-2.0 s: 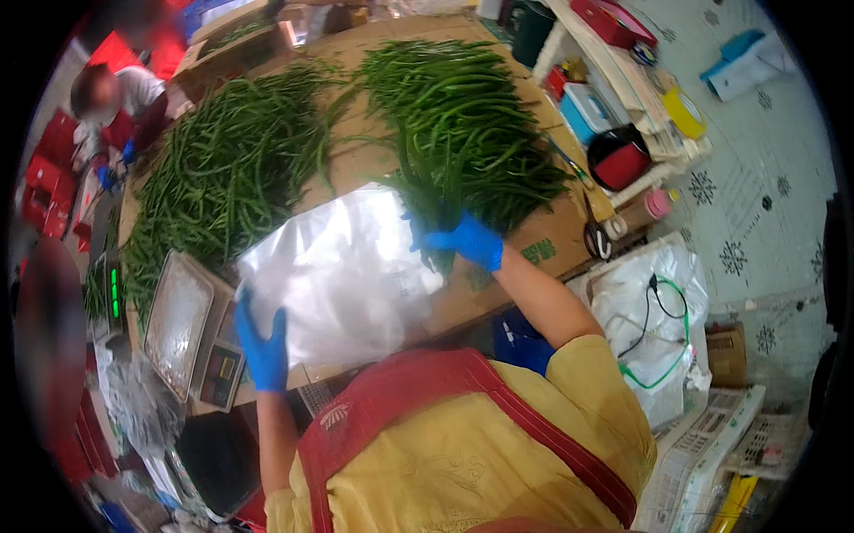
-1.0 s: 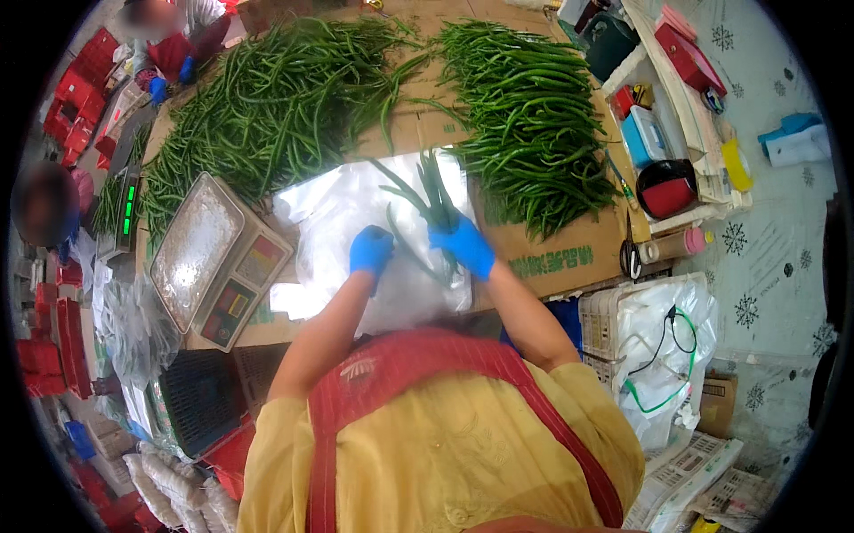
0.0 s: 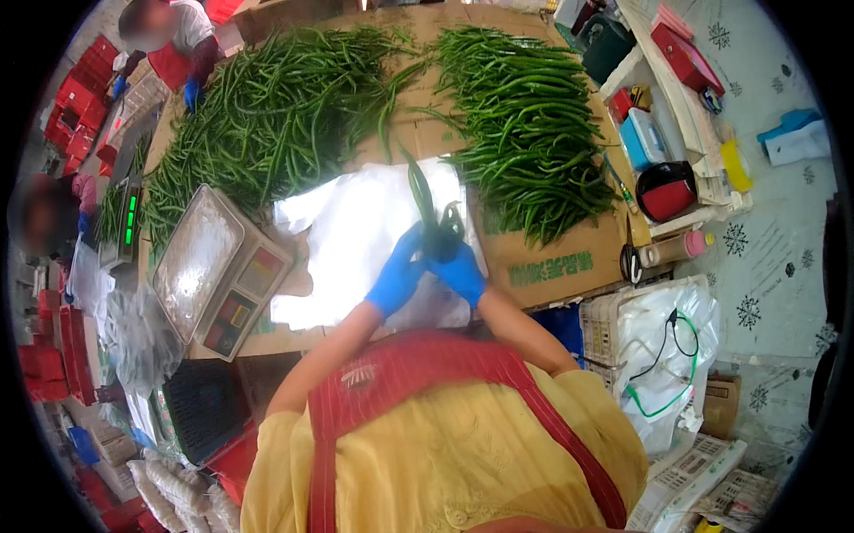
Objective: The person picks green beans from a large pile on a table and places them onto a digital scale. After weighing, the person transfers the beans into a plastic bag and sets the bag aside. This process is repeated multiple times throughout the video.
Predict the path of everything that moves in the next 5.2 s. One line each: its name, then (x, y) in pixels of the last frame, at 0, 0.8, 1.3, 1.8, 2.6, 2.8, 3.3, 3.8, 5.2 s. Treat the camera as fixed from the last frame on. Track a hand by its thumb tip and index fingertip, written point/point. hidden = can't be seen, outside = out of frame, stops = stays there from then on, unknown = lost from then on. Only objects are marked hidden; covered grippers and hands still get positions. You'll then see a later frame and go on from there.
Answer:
bunch of green beans: (438, 229) (431, 152) (226, 232) (203, 271) (196, 276) (203, 270) (197, 251) (195, 264) (195, 264)
left hand: (424, 262)/(420, 229) (376, 288)/(374, 246) (167, 286)/(168, 266) (201, 335)/(202, 322) (220, 307)/(180, 282) (205, 291)/(178, 258) (202, 273)/(181, 242) (344, 280)/(314, 238) (347, 280)/(325, 246)
right hand: (422, 262)/(425, 237) (419, 210)/(403, 193) (252, 264)/(241, 259) (218, 248)/(197, 244) (226, 261)/(200, 246) (228, 253)/(209, 237) (324, 269)/(309, 255) (579, 227)/(606, 193) (629, 203)/(633, 179)

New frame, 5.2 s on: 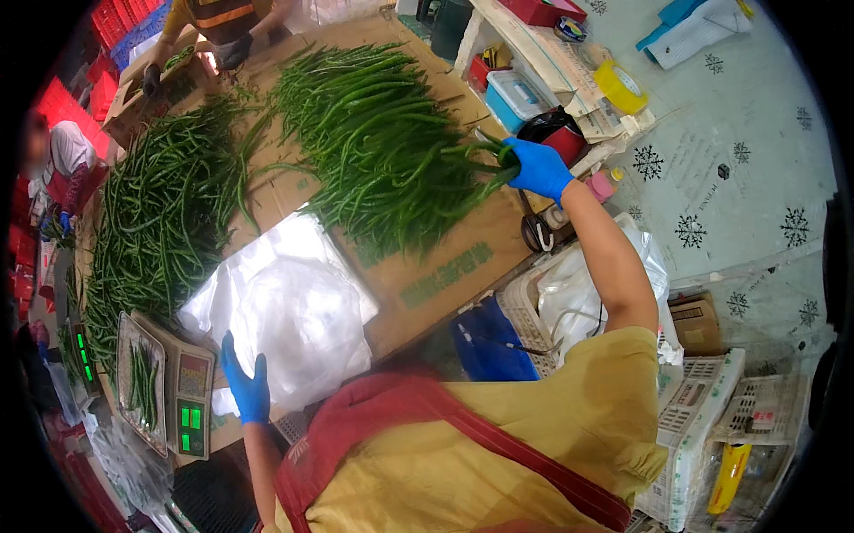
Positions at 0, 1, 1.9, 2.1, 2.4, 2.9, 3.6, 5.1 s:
bunch of green beans: (496, 167) (251, 244) (209, 283) (201, 305) (215, 312) (208, 324) (188, 345) (141, 385)
single green bean: hidden hidden hidden hidden hidden (206, 410) hidden (232, 392)
left hand: (258, 358)/(229, 335) (97, 271)/(105, 238) (224, 313)/(216, 290) (215, 337)/(215, 316) (230, 329)/(224, 306) (232, 350)/(213, 323) (224, 372)/(197, 347) (243, 407)/(232, 402)
right hand: (506, 177)/(502, 150) (244, 274)/(239, 249) (209, 294)/(211, 289) (201, 319)/(199, 310) (212, 321)/(209, 313) (210, 339)/(205, 332) (205, 377)/(189, 337) (154, 366)/(138, 356)

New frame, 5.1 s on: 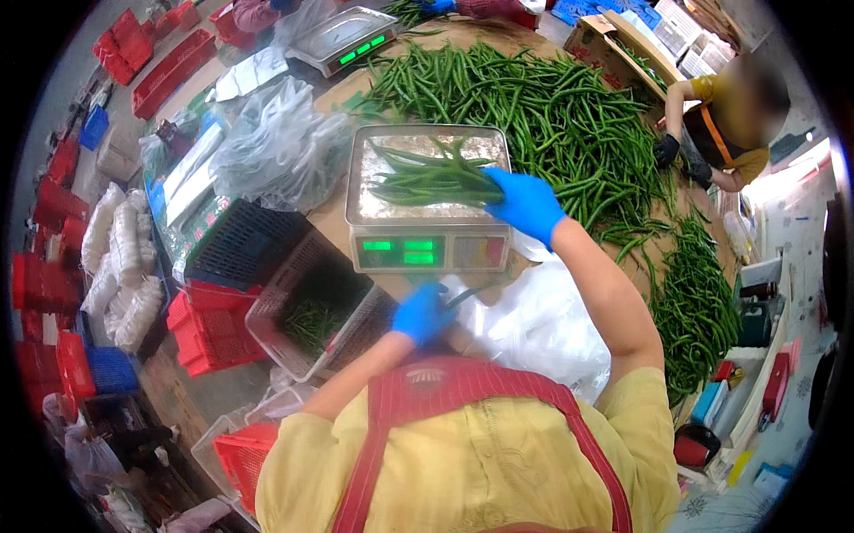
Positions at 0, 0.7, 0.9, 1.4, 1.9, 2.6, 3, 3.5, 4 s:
single green bean: (464, 296) (431, 246) (451, 246) (439, 222) hidden hidden hidden hidden hidden
small bunch of green beans: hidden hidden hidden hidden hidden hidden hidden (632, 439) (625, 382)
left hand: (449, 310)/(441, 290) (435, 291)/(432, 272) (453, 261)/(447, 242) (444, 237)/(442, 223) (460, 270)/(465, 257) (516, 333)/(521, 321) (517, 355)/(522, 344) (537, 368)/(541, 361) (591, 380)/(607, 359)
right hand: (488, 209)/(485, 178) (477, 207)/(473, 193) (461, 262)/(457, 244) (458, 225)/(449, 206) (509, 235)/(501, 218) (643, 420)/(660, 401) (635, 429)/(647, 413) (637, 460)/(635, 456) (624, 402)/(621, 381)

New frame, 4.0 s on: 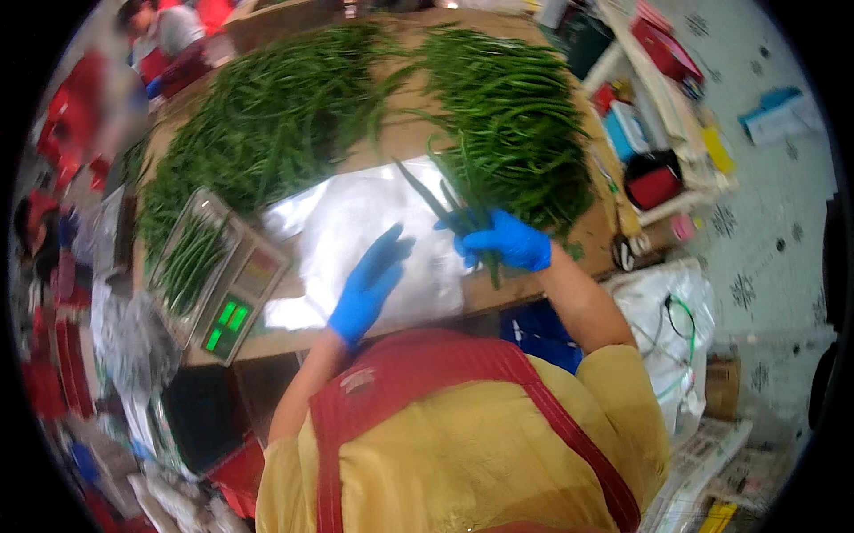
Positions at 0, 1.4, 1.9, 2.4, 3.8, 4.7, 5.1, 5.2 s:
small bunch of green beans: (467, 220) (267, 288) (278, 289) (251, 273) (199, 262) hidden hidden hidden
clear plastic bag: hidden hidden hidden hidden (338, 265) (337, 270) (323, 289) (325, 311)
left hand: (397, 268)/(397, 234) (224, 304)/(228, 277) (221, 316)/(225, 299) (205, 344)/(205, 327) (321, 284)/(300, 266) (316, 269)/(305, 210) (278, 277)/(282, 275) (272, 318)/(279, 314)
right hand: (466, 243)/(446, 229) (284, 286)/(261, 277) (293, 296)/(272, 280) (256, 271)/(234, 261) (353, 324)/(342, 298) (334, 310)/(334, 309) (409, 283)/(418, 279) (403, 272)/(410, 266)

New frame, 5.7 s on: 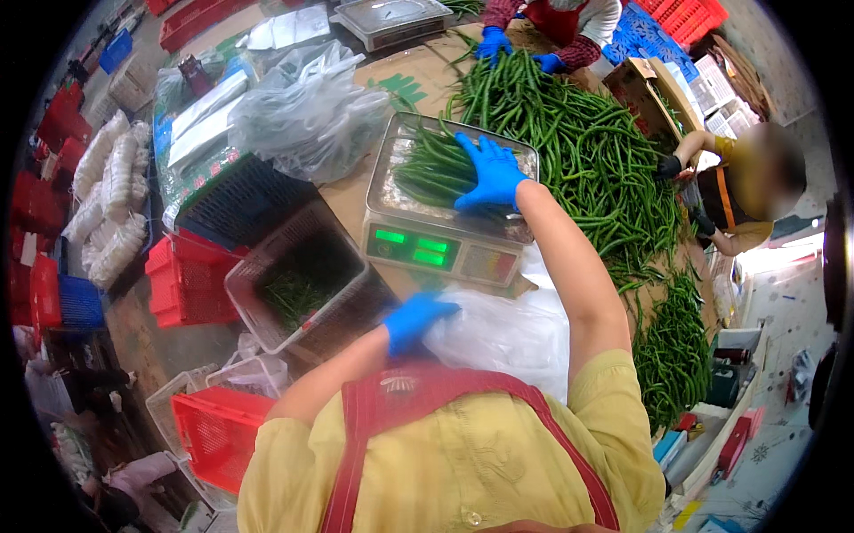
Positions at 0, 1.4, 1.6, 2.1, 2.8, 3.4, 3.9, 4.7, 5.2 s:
clear plastic bag: (494, 333) (498, 307) (492, 314) (492, 314) (492, 314) (477, 318) (446, 318) (465, 318) (472, 319)
handful of green beans: (447, 169) (550, 161) (532, 200) (494, 227) (482, 247) (561, 281) (459, 328) (468, 322) (473, 323)
handful of green beans: hidden (462, 173) (462, 173) (462, 173) (462, 173) (462, 173) (462, 173) (447, 162) (541, 188)
left hand: (453, 310)/(457, 306) (439, 289)/(448, 289) (437, 294)/(434, 255) (465, 226)/(468, 214) (451, 251)/(457, 241) (430, 279)/(423, 267) (395, 275)/(397, 265) (406, 285)/(409, 271) (413, 275)/(408, 261)
right hand: (461, 204)/(461, 135) (549, 175)/(536, 159) (530, 226)/(522, 197) (498, 269)/(504, 228) (491, 288)/(499, 246) (539, 312)/(537, 270) (481, 351)/(485, 317) (475, 187)/(462, 137) (534, 233)/(546, 180)

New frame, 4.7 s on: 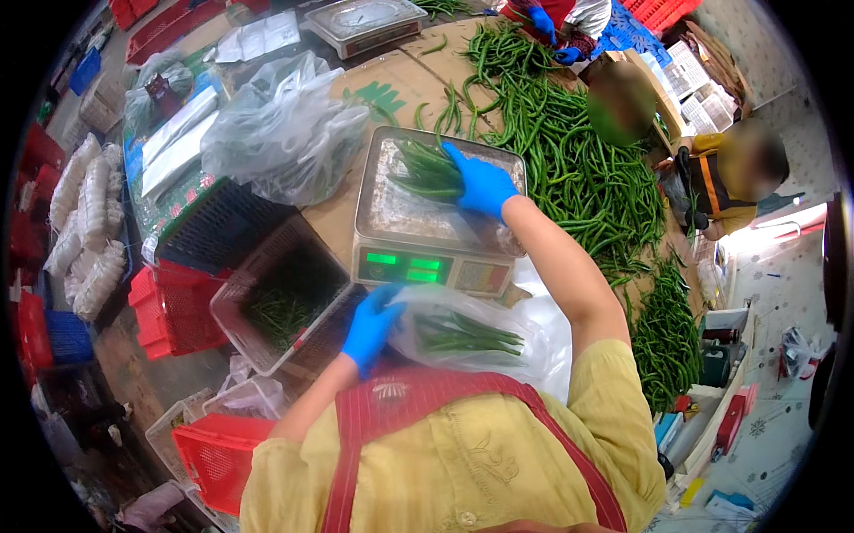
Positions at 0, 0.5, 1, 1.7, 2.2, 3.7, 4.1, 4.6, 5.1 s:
clear plastic bag: (464, 333) (470, 333) (492, 357) (452, 330) (454, 331) (460, 201) (550, 225) (548, 382) (562, 403)
handful of green beans: (467, 336) (472, 336) (490, 354) (458, 332) hidden hidden hidden hidden hidden
handful of green beans: (434, 173) (535, 201) (505, 291) (549, 326) (470, 332) (450, 184) (530, 205) (575, 397) hidden
left hand: (403, 305)/(403, 290) (409, 295)/(401, 278) (469, 302)/(475, 281) (394, 291)/(395, 280) (392, 294)/(401, 286) (387, 127)/(372, 110) (420, 135)/(428, 131) (435, 320)/(458, 302) (558, 427)/(556, 401)
right hand: (464, 198)/(448, 146) (530, 247)/(539, 190) (522, 310)/(527, 260) (535, 367)/(529, 306) (493, 361)/(496, 321) (516, 181)/(570, 128) (671, 251)/(660, 232) (636, 421)/(628, 408) (605, 405)/(572, 378)

